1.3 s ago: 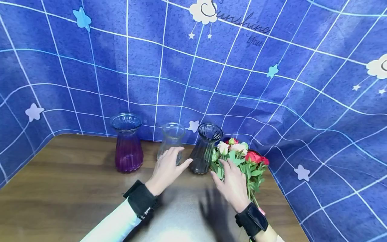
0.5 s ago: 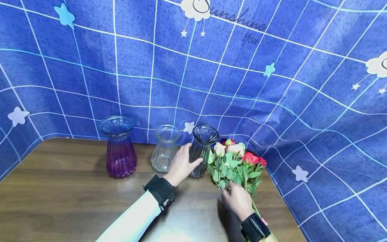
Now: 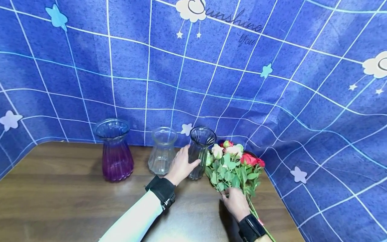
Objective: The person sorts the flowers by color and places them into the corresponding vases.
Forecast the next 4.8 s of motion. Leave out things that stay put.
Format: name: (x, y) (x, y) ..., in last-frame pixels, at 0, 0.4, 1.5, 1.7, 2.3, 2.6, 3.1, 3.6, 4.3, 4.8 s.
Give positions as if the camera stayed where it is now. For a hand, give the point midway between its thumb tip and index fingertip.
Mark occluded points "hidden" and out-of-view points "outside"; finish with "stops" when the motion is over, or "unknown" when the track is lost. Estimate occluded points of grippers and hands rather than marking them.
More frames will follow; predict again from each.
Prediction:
single pale pink rose: (218, 173) (217, 174) (217, 173) (217, 173) (217, 172) (216, 171) (229, 150) (240, 112) (236, 86) (229, 89)
right hand: (220, 195) (220, 199) (218, 198) (218, 197) (218, 196) (218, 194) (224, 173) (230, 133) (222, 107) (216, 108)

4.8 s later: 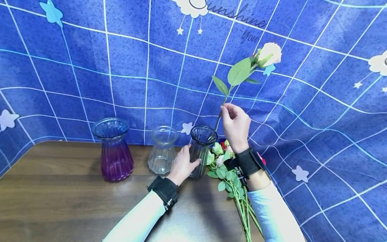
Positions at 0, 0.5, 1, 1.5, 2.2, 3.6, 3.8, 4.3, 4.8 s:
single pale pink rose: (232, 87) (225, 101) (222, 113) (223, 121) (218, 126) stops
right hand: (217, 107) (213, 117) (210, 128) (208, 136) (208, 135) (233, 169) (235, 180) (234, 198) (233, 201)

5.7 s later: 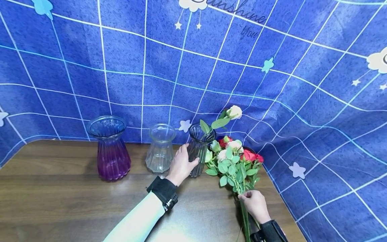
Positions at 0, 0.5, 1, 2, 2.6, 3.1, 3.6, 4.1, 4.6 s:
pale pink multi-bloom flower stem: (233, 166) (245, 164) (271, 135) (256, 77) (248, 70) (240, 84) (226, 100) (238, 119) (227, 118)
right hand: (237, 198) (247, 192) (255, 162) (232, 112) (225, 105) (219, 114) (210, 123) (213, 132) (211, 137)

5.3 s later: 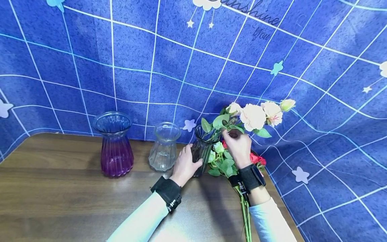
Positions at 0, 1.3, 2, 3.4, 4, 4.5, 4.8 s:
pale pink multi-bloom flower stem: (236, 124) (227, 128) (223, 131) stops
large red rose: (253, 160) (253, 160) (253, 160) (253, 160) (253, 160) (253, 160) (263, 176)
left hand: (193, 151) (193, 152) (193, 152) (171, 148) (163, 149) (161, 149) (159, 147)
right hand: (220, 132) (215, 142) (217, 142) (253, 180) (245, 192) (236, 189) (240, 193)

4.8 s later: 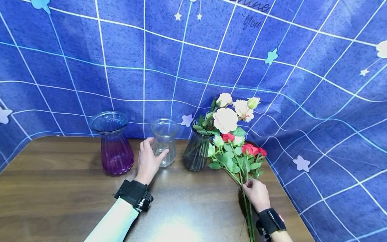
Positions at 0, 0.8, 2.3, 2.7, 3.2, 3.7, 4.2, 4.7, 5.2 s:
large red rose: (247, 167) (249, 167) (252, 160) (256, 156) (262, 148) (271, 139) (276, 126) (244, 104) (210, 82)
right hand: (241, 186) (244, 187) (249, 180) (250, 176) (254, 170) (259, 163) (257, 154) (226, 134) (199, 115)

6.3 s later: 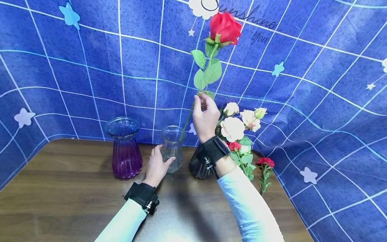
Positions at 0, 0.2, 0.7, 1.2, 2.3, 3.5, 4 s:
large red rose: (207, 71) (205, 71) (202, 73) (193, 84) (186, 110) (178, 114) (169, 114)
right hand: (193, 95) (192, 96) (190, 97) (182, 107) (177, 130) (178, 135) (183, 151)

